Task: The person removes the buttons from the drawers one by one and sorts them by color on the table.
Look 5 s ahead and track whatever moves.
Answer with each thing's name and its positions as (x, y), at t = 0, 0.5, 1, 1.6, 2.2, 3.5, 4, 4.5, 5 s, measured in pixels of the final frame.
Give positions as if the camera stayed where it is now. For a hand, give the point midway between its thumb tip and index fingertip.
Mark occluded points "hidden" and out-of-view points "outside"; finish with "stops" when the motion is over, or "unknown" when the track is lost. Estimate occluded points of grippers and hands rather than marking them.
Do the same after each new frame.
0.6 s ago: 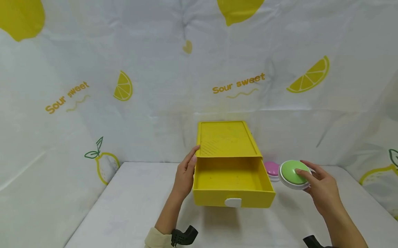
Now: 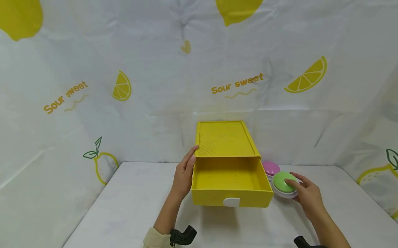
green button: (285, 184) (281, 188) stops
right hand: (295, 175) (290, 180) (290, 182) (287, 185) (284, 187) (273, 183) (251, 200) (239, 207) (237, 204)

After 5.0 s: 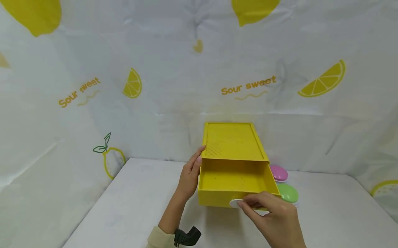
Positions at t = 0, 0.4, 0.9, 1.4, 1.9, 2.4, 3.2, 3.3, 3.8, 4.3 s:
yellow drawer with white handle: (238, 189) (238, 188) (236, 178) (235, 172) (235, 169) stops
yellow drawer with white handle: hidden hidden hidden (231, 186) (231, 186) (232, 185) (232, 190) (232, 192) (233, 198) (234, 207)
pink button: hidden hidden hidden hidden hidden hidden (245, 182) (245, 183) (246, 192) (247, 201)
blue button: hidden hidden hidden hidden hidden hidden (217, 179) (217, 181) (216, 189) (215, 199)
right hand: (244, 207) (245, 203) (243, 187) (241, 176) (241, 172) (239, 185) (240, 194) (240, 196) (242, 209) (243, 221)

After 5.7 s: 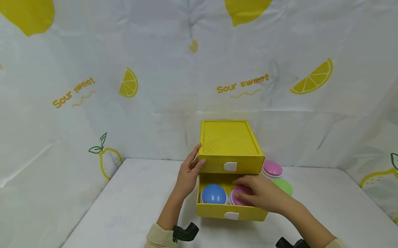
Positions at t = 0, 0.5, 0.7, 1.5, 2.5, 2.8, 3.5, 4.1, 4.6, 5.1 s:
pink button: (243, 196) (243, 196) (244, 196) (246, 190) (299, 173) (305, 174) (309, 191) (309, 193) (309, 193) (304, 184)
right hand: (239, 192) (241, 194) (242, 195) (248, 185) (310, 164) (317, 163) (322, 183) (324, 187) (322, 193) (316, 182)

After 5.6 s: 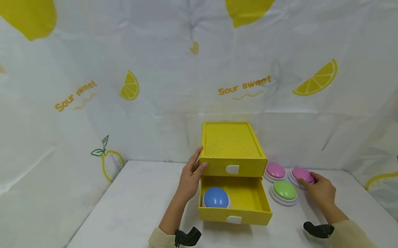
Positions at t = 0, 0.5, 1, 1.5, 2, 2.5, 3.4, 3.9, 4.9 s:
blue button: (216, 198) (216, 198) (216, 198) (216, 198) (216, 198) (216, 198) (214, 197) (213, 196) (256, 189)
right hand: (313, 175) (315, 172) (288, 160) (250, 166) (230, 173) (218, 189) (217, 190) (213, 193) (263, 181)

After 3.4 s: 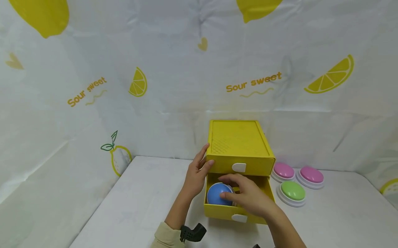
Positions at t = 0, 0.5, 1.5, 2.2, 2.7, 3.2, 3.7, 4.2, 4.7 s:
blue button: (220, 195) (219, 194) (262, 188) (312, 215) (307, 224) (305, 225) (305, 224) (301, 218) (298, 213)
right hand: (224, 188) (219, 191) (271, 181) (322, 199) (315, 210) (313, 213) (305, 223) (302, 215) (298, 212)

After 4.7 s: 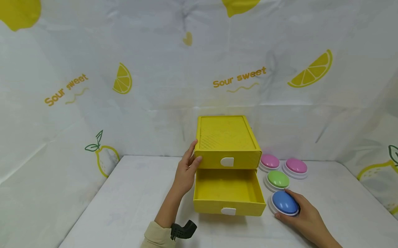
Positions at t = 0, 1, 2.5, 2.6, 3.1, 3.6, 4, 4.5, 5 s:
yellow drawer with white handle: (229, 198) (229, 198) (227, 187) (228, 187) (227, 184) (226, 179) (227, 177) stops
right hand: (285, 202) (253, 195) (235, 193) (235, 193) (233, 190) (232, 182) (232, 179) (231, 191) (231, 188)

